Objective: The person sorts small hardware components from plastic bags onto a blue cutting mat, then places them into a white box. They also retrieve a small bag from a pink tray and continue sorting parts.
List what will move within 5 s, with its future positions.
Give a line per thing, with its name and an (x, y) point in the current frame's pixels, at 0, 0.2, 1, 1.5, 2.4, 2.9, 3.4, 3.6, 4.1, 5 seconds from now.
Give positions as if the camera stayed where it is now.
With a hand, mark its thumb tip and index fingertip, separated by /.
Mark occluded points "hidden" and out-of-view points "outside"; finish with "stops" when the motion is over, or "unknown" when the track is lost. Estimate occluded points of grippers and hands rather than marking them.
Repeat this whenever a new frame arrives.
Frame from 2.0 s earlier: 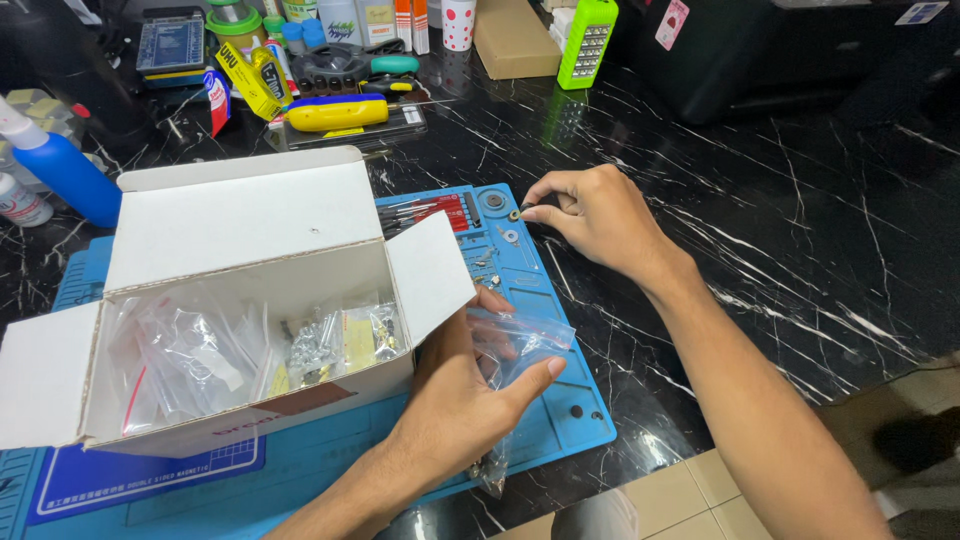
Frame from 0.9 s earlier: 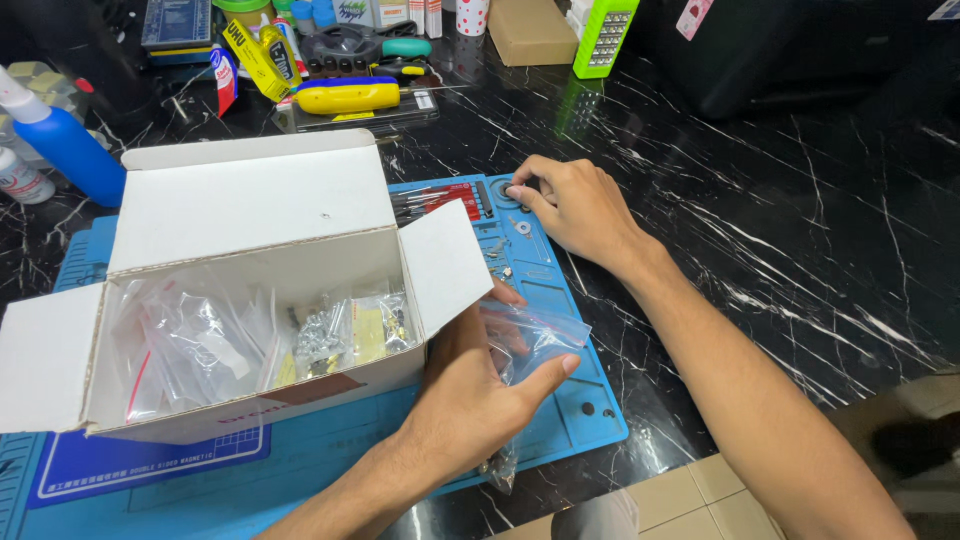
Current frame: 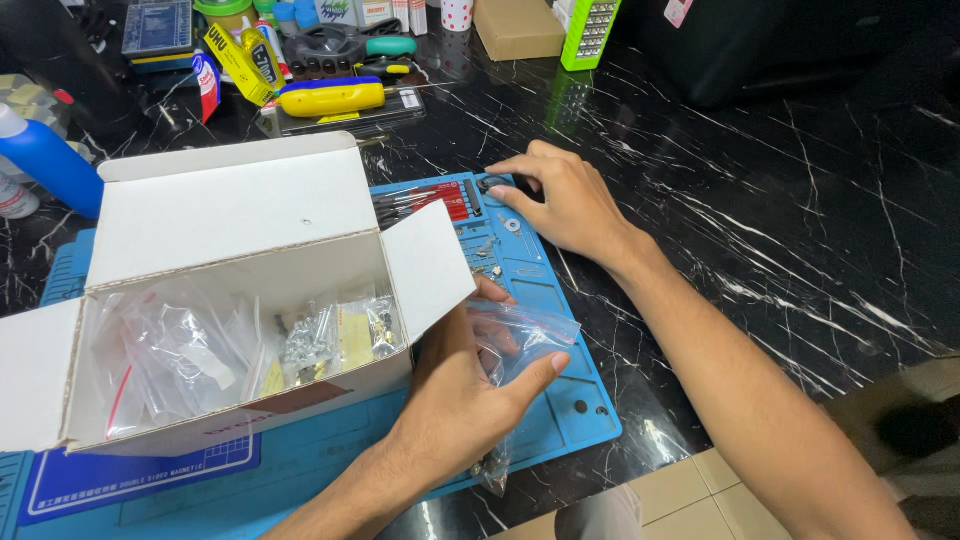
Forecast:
clear zip bag of metal parts: (521, 360) (522, 361) (519, 354) (524, 349) (526, 353) (540, 405) (545, 430) (657, 498) outside (488, 516)
thin metal lever: hidden hidden (561, 249) (559, 235) (511, 232) stops
left hand: (560, 361)/(502, 301) (562, 360)/(503, 301) (559, 358)/(502, 299) (559, 357)/(504, 300) (562, 358)/(505, 303) (562, 421)/(509, 409) (604, 407)/(489, 377) (754, 438)/(569, 386) (592, 486)/(563, 406) (479, 437)/(478, 426)
right hand: (494, 190)/(487, 171) (486, 191)/(478, 176) (550, 248)/(547, 221) (565, 241)/(558, 237) (516, 182)/(525, 183) (536, 246)/(536, 245) outside/(548, 436) (684, 491)/(609, 428) (734, 490)/(660, 467) (563, 449)/(503, 412)

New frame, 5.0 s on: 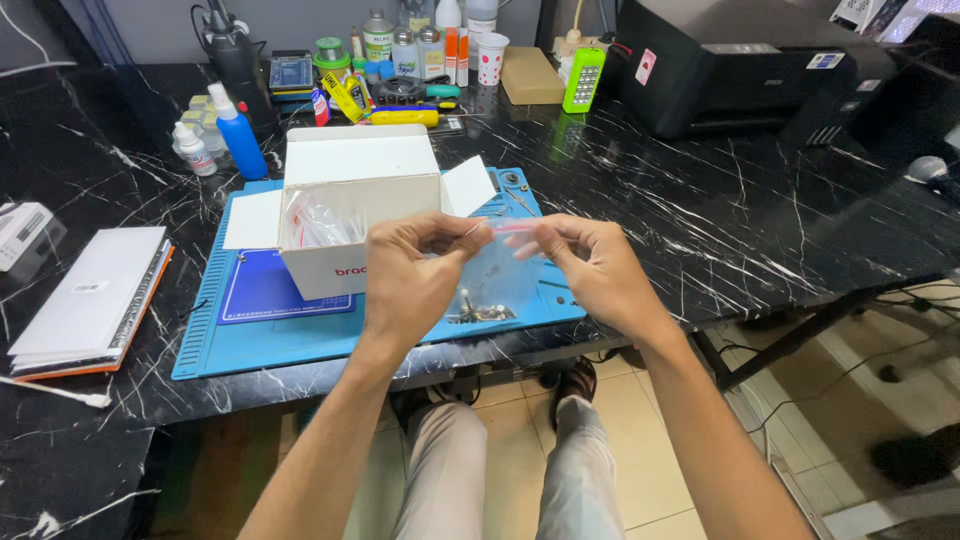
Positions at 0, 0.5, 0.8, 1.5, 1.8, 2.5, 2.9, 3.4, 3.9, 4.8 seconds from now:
clear zip bag of metal parts: (495, 273) (495, 281) (496, 277) (509, 275) (491, 265) (497, 308) (415, 161) (367, 161) (386, 200) (371, 216)
left hand: (493, 228)/(493, 224) (499, 230)/(497, 238) (500, 235)/(496, 238) (505, 245)/(501, 233) (486, 231)/(491, 227) (489, 345)/(504, 302) (399, 203)/(425, 143) (379, 240)/(377, 163) (364, 328)/(371, 274) (388, 302)/(367, 247)
right hand: (530, 222)/(505, 227) (511, 236)/(494, 242) (522, 237)/(514, 252) (540, 220)/(513, 246) (494, 284)/(483, 265) (509, 284)/(497, 272) (429, 181)/(417, 131) (385, 158)/(384, 159) (412, 183)/(393, 189) (370, 189)/(370, 198)

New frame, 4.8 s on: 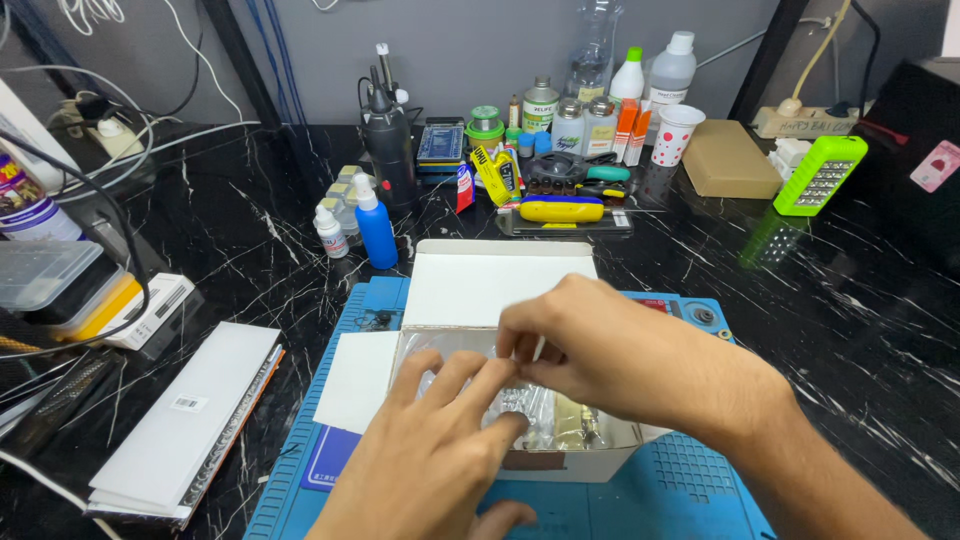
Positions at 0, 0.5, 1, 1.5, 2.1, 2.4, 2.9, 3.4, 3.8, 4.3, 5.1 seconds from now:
clear zip bag of metal parts: (521, 405) (515, 408) (510, 410) (490, 427) (482, 415) hidden hidden hidden hidden hidden hidden
left hand: (522, 523)/(504, 432) outside/(478, 460) outside/(471, 447) outside/(512, 435) (418, 430)/(461, 413) outside unknown
right hand: (525, 364)/(523, 376) (542, 437)/(560, 451) (532, 445)/(544, 460) (547, 451)/(523, 443) (555, 404)/(509, 393) outside outside outside outside outside outside

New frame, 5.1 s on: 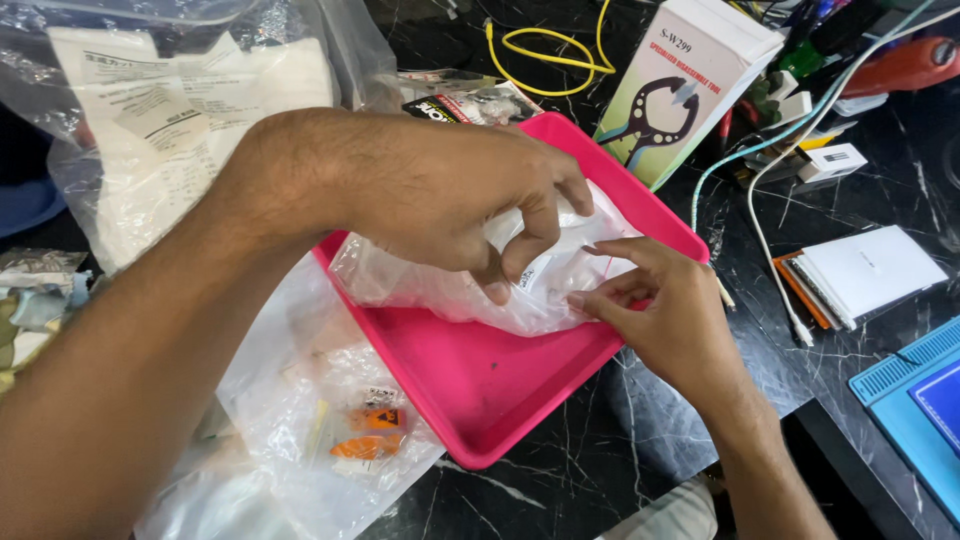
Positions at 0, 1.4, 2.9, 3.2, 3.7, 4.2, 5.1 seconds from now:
large crumpled translucent plastic bag: (487, 278) (506, 234) (564, 256) (536, 262) (500, 255) (519, 253) (534, 265)
small zip bag with QR label: hidden hidden hidden hidden hidden (701, 181) (691, 219)
left hand: (479, 263)/(481, 279) (471, 206)/(456, 191) (545, 208)/(616, 151) (526, 164)/(582, 162) (518, 163)/(597, 151) (541, 162)/(590, 162) (663, 253)/(701, 146)
right hand: (568, 303)/(586, 250) (613, 186)/(609, 187) (736, 177)/(711, 148) (604, 261)/(585, 245) (565, 225)/(552, 231) (732, 195)/(700, 188) (685, 236)/(696, 222)

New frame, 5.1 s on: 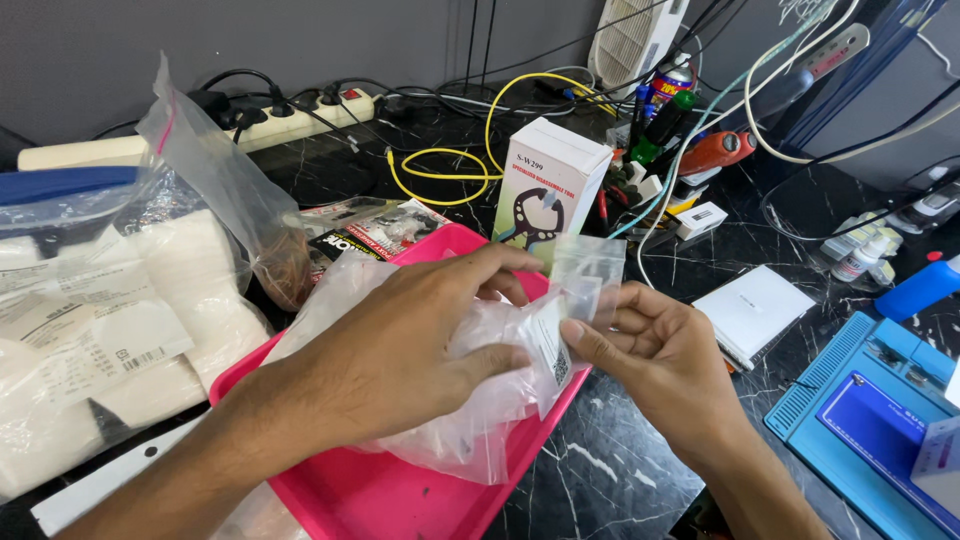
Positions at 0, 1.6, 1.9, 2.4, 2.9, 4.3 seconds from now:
large crumpled translucent plastic bag: (442, 382) (334, 337) (334, 337) (334, 337) (334, 337) hidden
small zip bag with QR label: (570, 315) (539, 393) (542, 397) (621, 446) outside outside
left hand: (534, 364)/(549, 263) (554, 327)/(544, 350) (556, 339)/(541, 360) (646, 394)/(617, 395) outside outside
right hand: (568, 332)/(575, 316) (502, 363)/(492, 352) (488, 357)/(475, 349) (684, 399)/(643, 372) outside outside

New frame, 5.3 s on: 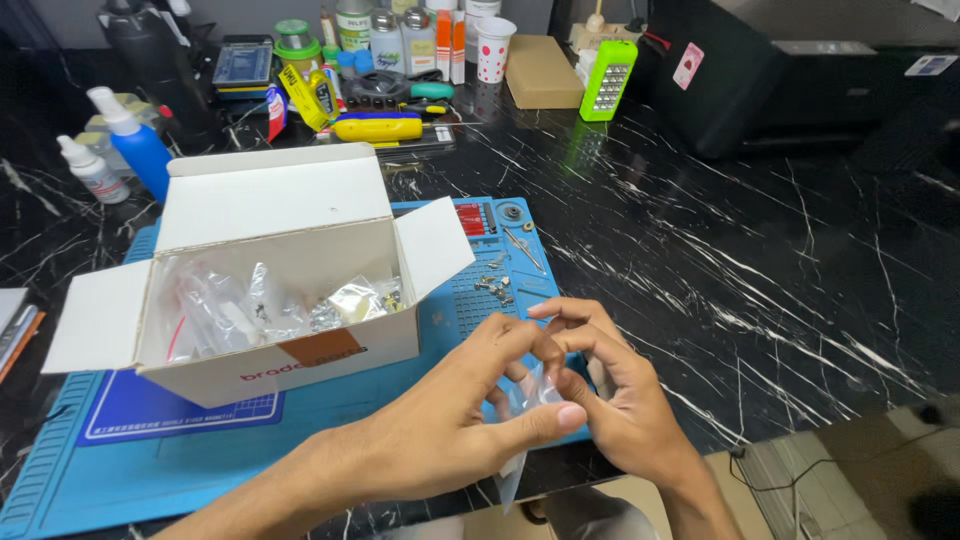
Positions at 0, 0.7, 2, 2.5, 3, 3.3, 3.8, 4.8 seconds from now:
small zip bag with QR label: (522, 420) (535, 458) (493, 382) (495, 394) (492, 391) (499, 389) (497, 385) (489, 382)
small silver metal fitting: hidden hidden (495, 289) (491, 292) (484, 301) (484, 302) (477, 309) (482, 331)
left hand: (573, 416)/(560, 389) (536, 431)/(519, 431) (526, 386)/(487, 339) (527, 395)/(490, 363) (529, 393)/(486, 364) (532, 388)/(496, 365) (527, 379)/(489, 357) (522, 377)/(480, 374)
right hand: (556, 373)/(544, 370) (560, 394)/(566, 402) (503, 303)/(499, 291) (502, 308)/(496, 297) (498, 304)/(488, 302) (497, 307)/(479, 301) (485, 308)/(479, 303) (490, 329)/(484, 322)

